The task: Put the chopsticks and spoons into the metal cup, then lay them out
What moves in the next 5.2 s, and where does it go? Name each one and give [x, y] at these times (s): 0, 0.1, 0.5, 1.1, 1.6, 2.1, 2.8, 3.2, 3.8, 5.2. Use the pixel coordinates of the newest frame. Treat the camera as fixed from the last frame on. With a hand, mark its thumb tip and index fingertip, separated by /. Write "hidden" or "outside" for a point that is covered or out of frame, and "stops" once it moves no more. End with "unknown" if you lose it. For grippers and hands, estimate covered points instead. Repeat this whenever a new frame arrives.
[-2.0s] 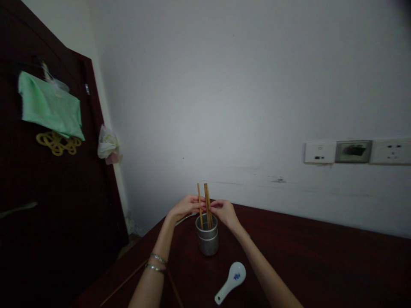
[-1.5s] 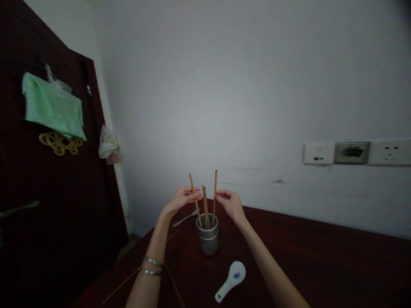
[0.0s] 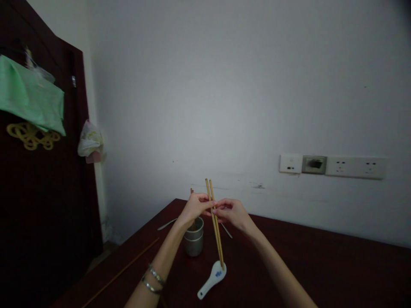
light wooden chopstick: [214, 222] [217, 226] [229, 237] [240, 254] [244, 285] stops
light wooden chopstick: [217, 223] [220, 227] [237, 241] [258, 238] [239, 220] [231, 215] [235, 219] stops
light wooden chopstick: [191, 192] [191, 192] [191, 192] [191, 192] [191, 192] [191, 192] [191, 192] [194, 210] [190, 203] [186, 218]
light wooden chopstick: [193, 192] [193, 192] [193, 192] [193, 192] [193, 192] [193, 192] [193, 192] [195, 211] [193, 203] [217, 221]
left hand: [219, 203]/[216, 205] [221, 204]/[218, 206] [231, 213]/[228, 215] [243, 234]/[239, 229] [249, 270]/[250, 254] [249, 276]/[249, 258] [187, 191]/[182, 186] [198, 208]/[197, 206] [194, 193]/[195, 191] [194, 197]/[192, 195]
right hand: [213, 210]/[214, 208] [215, 212]/[216, 209] [228, 231]/[228, 230] [243, 229]/[244, 231] [241, 226]/[241, 225] [232, 220]/[231, 220] [245, 221]/[241, 219] [240, 233]/[234, 232] [230, 229]/[225, 227] [213, 223]/[218, 225]

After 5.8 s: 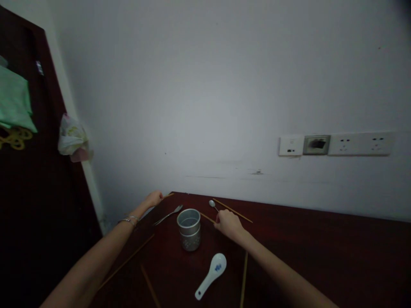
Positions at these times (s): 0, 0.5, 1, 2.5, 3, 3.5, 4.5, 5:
metal cup: [189, 230] [189, 230] [189, 230] [193, 204] [197, 203] stops
light wooden chopstick: [161, 200] [172, 204] [173, 204] [169, 216] stops
light wooden chopstick: [213, 222] [212, 224] [209, 227] [206, 229] stops
brown wooden chopstick: [128, 259] [128, 259] [128, 259] [128, 259] hidden hidden [108, 282] [135, 258]
left hand: [164, 200]/[162, 199] [179, 202]/[178, 204] [180, 204]/[181, 206] [186, 197]/[186, 201] unknown
right hand: [218, 224]/[218, 224] [212, 225]/[214, 225] [210, 227]/[209, 227] [293, 232]/[290, 240] [294, 231]/[290, 241] [295, 231]/[291, 241] [296, 236]/[292, 243] [297, 236]/[293, 243]

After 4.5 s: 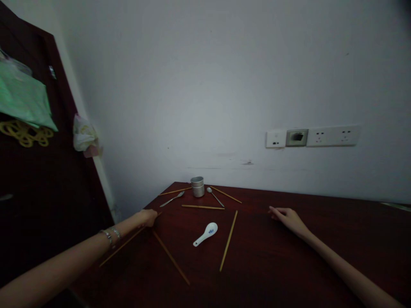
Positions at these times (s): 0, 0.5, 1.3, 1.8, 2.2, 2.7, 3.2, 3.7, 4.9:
brown wooden chopstick: [132, 238] [149, 225] [164, 224] [163, 226] [163, 227] stops
left hand: [150, 227]/[150, 228] [160, 214]/[163, 213] [161, 221]/[168, 219] [163, 225]/[164, 226] [164, 227]/[164, 226] [196, 191]/[198, 188] [285, 247]/[279, 230] [270, 234]/[265, 226] [266, 232]/[267, 227]
right hand: [271, 208]/[269, 215] [271, 208]/[270, 215] [271, 209]/[270, 215] [271, 209]/[270, 215] [271, 209]/[270, 215] [270, 218]/[266, 216] [287, 234]/[281, 223] [302, 242]/[309, 232] [307, 242]/[309, 233]

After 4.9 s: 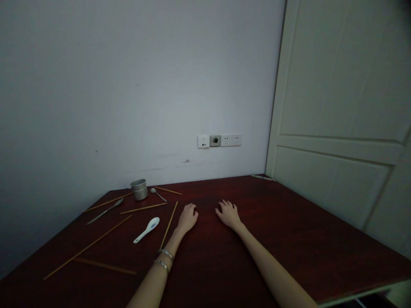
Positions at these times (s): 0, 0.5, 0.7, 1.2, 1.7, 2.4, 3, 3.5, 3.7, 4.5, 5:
brown wooden chopstick: [90, 246] [90, 246] [90, 246] [90, 246] [90, 246] [92, 243] [92, 234] [130, 173] [160, 176] [193, 212] [195, 215]
brown wooden chopstick: [106, 266] [106, 266] [106, 266] [106, 266] [106, 266] [97, 267] [99, 269] [165, 199] [196, 196] [199, 209] [197, 214]
left hand: [196, 212]/[197, 208] [196, 212]/[197, 208] [196, 212]/[198, 208] [199, 208]/[201, 204] [137, 183]/[138, 184] [101, 238]/[99, 236] [102, 226]/[102, 227] [136, 167]/[134, 168] [164, 169]/[162, 170] [195, 203]/[193, 203] [196, 205]/[194, 205]
right hand: [217, 209]/[220, 203] [217, 209]/[220, 203] [217, 209]/[220, 204] [218, 207]/[218, 199] [128, 280]/[129, 273] [98, 280]/[105, 269] [99, 279]/[101, 274] [171, 203]/[169, 205] [195, 194]/[194, 195] [198, 207]/[198, 206] [195, 211]/[196, 210]

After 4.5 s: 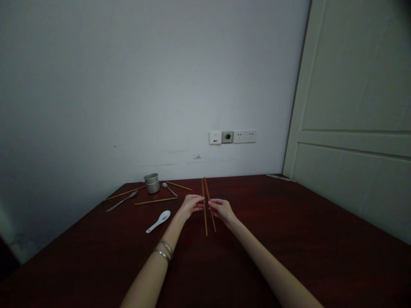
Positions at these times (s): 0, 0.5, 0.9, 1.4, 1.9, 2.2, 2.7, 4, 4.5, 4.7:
brown wooden chopstick: [204, 207] [206, 210] [206, 210] [205, 213] [203, 217] [202, 222] [199, 225] stops
brown wooden chopstick: [210, 204] [208, 210] [209, 210] [206, 213] [206, 217] [204, 222] [201, 226] stops
left hand: [205, 198]/[204, 199] [207, 200]/[205, 200] [207, 201]/[206, 202] [206, 197]/[202, 203] [204, 203]/[203, 208] [203, 207]/[202, 212] [202, 211]/[199, 213] [199, 191]/[197, 193] [150, 197]/[151, 195] [149, 199]/[151, 199]
right hand: [209, 202]/[209, 202] [205, 206]/[207, 206] [205, 207]/[207, 207] [203, 210]/[206, 209] [201, 214]/[204, 214] [202, 217]/[205, 218] [205, 217]/[207, 220] [204, 205]/[204, 207] [190, 184]/[187, 184] [188, 184]/[185, 185]

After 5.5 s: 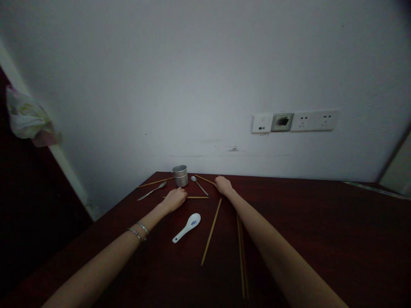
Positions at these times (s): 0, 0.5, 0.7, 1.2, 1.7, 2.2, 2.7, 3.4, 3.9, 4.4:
light wooden chopstick: [209, 181] [213, 180] [213, 178] [232, 170] [257, 184] [279, 205] [273, 202] [278, 208] [272, 217] [265, 222]
light wooden chopstick: [187, 198] [186, 197] [185, 196] [194, 178] [232, 185] [248, 209] [246, 209] [251, 209] [261, 221] [257, 226]
left hand: [186, 197]/[186, 200] [186, 197]/[185, 199] [185, 196]/[184, 198] [193, 181]/[192, 182] [233, 180]/[232, 181] [249, 198]/[245, 197] [248, 198]/[245, 192] [254, 199]/[254, 193] [263, 211]/[264, 211] [262, 210]/[267, 211]
right hand: [214, 184]/[215, 184] [218, 181]/[219, 183] [219, 180]/[219, 182] [235, 176]/[235, 178] [257, 191]/[254, 192] [274, 212]/[270, 210] [271, 210]/[268, 208] [288, 209]/[280, 205] [284, 203]/[271, 197] [277, 207]/[264, 200]

